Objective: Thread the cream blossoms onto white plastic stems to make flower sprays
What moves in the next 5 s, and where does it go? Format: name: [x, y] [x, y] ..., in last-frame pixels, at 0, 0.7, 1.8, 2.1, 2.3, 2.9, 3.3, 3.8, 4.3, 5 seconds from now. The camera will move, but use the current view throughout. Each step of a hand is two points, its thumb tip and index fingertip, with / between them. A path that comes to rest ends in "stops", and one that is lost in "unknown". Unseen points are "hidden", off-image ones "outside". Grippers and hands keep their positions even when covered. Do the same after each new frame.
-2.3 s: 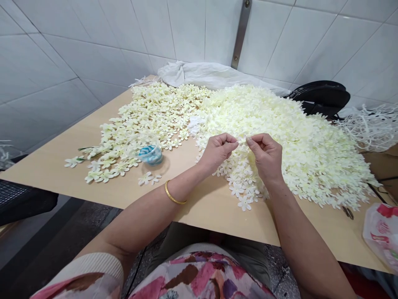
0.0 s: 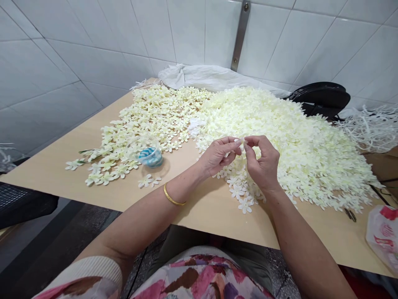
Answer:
small stack of cream blossoms: [241, 145] [240, 144] [250, 139] [238, 141] [239, 144] [240, 145] [237, 145] [242, 147] [243, 150] [243, 150]
thin pale pick: hidden hidden hidden [255, 147] [250, 154] [255, 153] [252, 156] hidden hidden hidden
left hand: [244, 142]/[238, 146] [244, 145]/[237, 148] [257, 144]/[247, 145] [241, 142]/[236, 147] [240, 142]/[237, 147] [241, 142]/[236, 148] [239, 142]/[235, 147] [244, 148]/[243, 151] stops
right hand: [248, 146]/[244, 143] [257, 138]/[252, 135] [254, 143]/[252, 136] [250, 145]/[244, 141] [244, 146]/[238, 145] [248, 145]/[242, 146] [245, 147]/[239, 147] [244, 146]/[240, 148] [245, 146]/[238, 149] [246, 147]/[240, 153]

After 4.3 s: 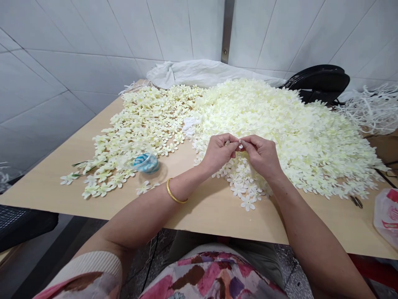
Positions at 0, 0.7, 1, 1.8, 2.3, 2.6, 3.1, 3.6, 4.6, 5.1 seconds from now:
small stack of cream blossoms: [241, 146] [241, 147] [242, 147] [239, 144] [232, 140] [230, 133] [236, 150] [254, 175] [261, 178] [259, 174]
left hand: [241, 143]/[242, 147] [242, 144]/[241, 149] [245, 142]/[239, 147] [239, 143]/[237, 147] [233, 140]/[232, 140] [231, 129]/[228, 138] [227, 120]/[240, 137] [258, 175]/[252, 169] [268, 176]/[258, 177] [265, 170]/[252, 175]
right hand: [243, 142]/[236, 146] [243, 143]/[238, 149] [244, 142]/[239, 149] [241, 141]/[239, 148] [272, 128]/[272, 118] [273, 127]/[266, 129] [242, 151]/[239, 146] [258, 175]/[256, 177] [270, 171]/[261, 169] [266, 176]/[258, 172]

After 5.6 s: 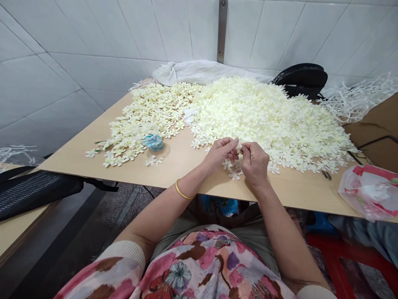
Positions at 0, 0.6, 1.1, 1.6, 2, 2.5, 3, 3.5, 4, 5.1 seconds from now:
small stack of cream blossoms: [239, 148] [242, 147] [246, 145] [236, 146] [237, 144] [238, 144] [239, 149] [238, 148] [231, 143] [226, 132]
left hand: [242, 138]/[236, 149] [242, 145]/[234, 147] [249, 142]/[239, 149] [239, 142]/[231, 148] [238, 142]/[231, 148] [237, 143]/[232, 147] [235, 146]/[240, 145] [238, 147]/[237, 148] [233, 140]/[230, 141] [227, 130]/[226, 119]
right hand: [246, 148]/[240, 150] [247, 146]/[243, 146] [249, 145]/[243, 148] [242, 143]/[241, 148] [245, 141]/[243, 145] [247, 145]/[245, 145] [251, 146]/[248, 146] [245, 147]/[240, 150] [258, 135]/[255, 137] [230, 134]/[227, 132]

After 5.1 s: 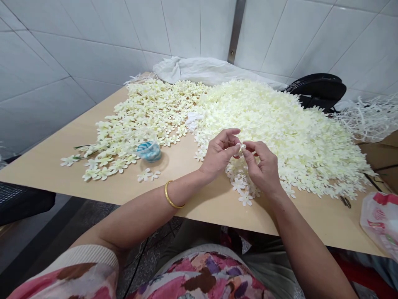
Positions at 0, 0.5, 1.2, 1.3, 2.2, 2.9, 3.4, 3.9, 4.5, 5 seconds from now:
small stack of cream blossoms: [241, 149] [243, 150] [246, 148] [247, 148] [240, 151] [241, 140] [242, 146] [244, 151] [247, 153] [244, 151]
left hand: [244, 147]/[243, 133] [248, 150]/[246, 155] [249, 140]/[245, 151] [252, 140]/[246, 151] [243, 149]/[236, 154] [244, 138]/[240, 144] [246, 144]/[242, 152] [247, 148]/[242, 153] [250, 150]/[241, 154] [244, 153]/[239, 153]
right hand: [246, 151]/[242, 147] [250, 149]/[248, 153] [253, 150]/[247, 149] [255, 149]/[248, 150] [272, 138]/[269, 140] [268, 145]/[260, 144] [249, 151]/[243, 149] [252, 152]/[244, 152] [251, 148]/[247, 155] [251, 147]/[248, 154]

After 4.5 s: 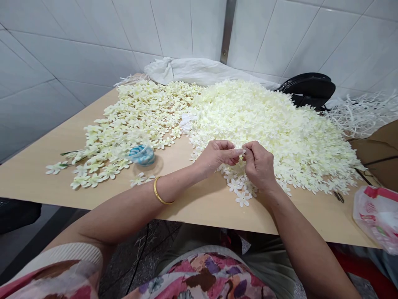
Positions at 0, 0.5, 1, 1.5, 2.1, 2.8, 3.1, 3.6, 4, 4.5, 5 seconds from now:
small stack of cream blossoms: [243, 153] [239, 151] [238, 149] [239, 149] [238, 146] [239, 150] [239, 148] [237, 148] [239, 149] [236, 148] [239, 146]
right hand: [246, 149]/[243, 155] [246, 148]/[243, 154] [253, 145]/[252, 144] [249, 147]/[246, 153] [243, 151]/[237, 150] [246, 149]/[241, 153] [247, 148]/[243, 152] [265, 140]/[263, 138] [247, 150]/[240, 154] [261, 141]/[256, 146] [247, 151]/[243, 147]

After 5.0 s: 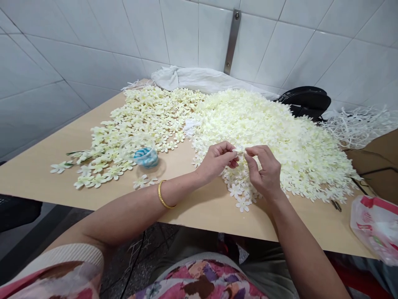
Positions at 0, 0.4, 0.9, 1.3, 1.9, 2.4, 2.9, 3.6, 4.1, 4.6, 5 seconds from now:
thin pale pick: [256, 165] [256, 166] hidden hidden hidden hidden [252, 158] hidden hidden hidden hidden
right hand: [248, 157]/[244, 153] [247, 157]/[241, 158] [247, 158]/[239, 157] [247, 155]/[243, 161] [251, 153]/[248, 159] [271, 128]/[267, 127] [243, 153]/[237, 153] [245, 152]/[243, 157] [265, 142]/[261, 145] [244, 155]/[236, 152] [245, 156]/[236, 155]

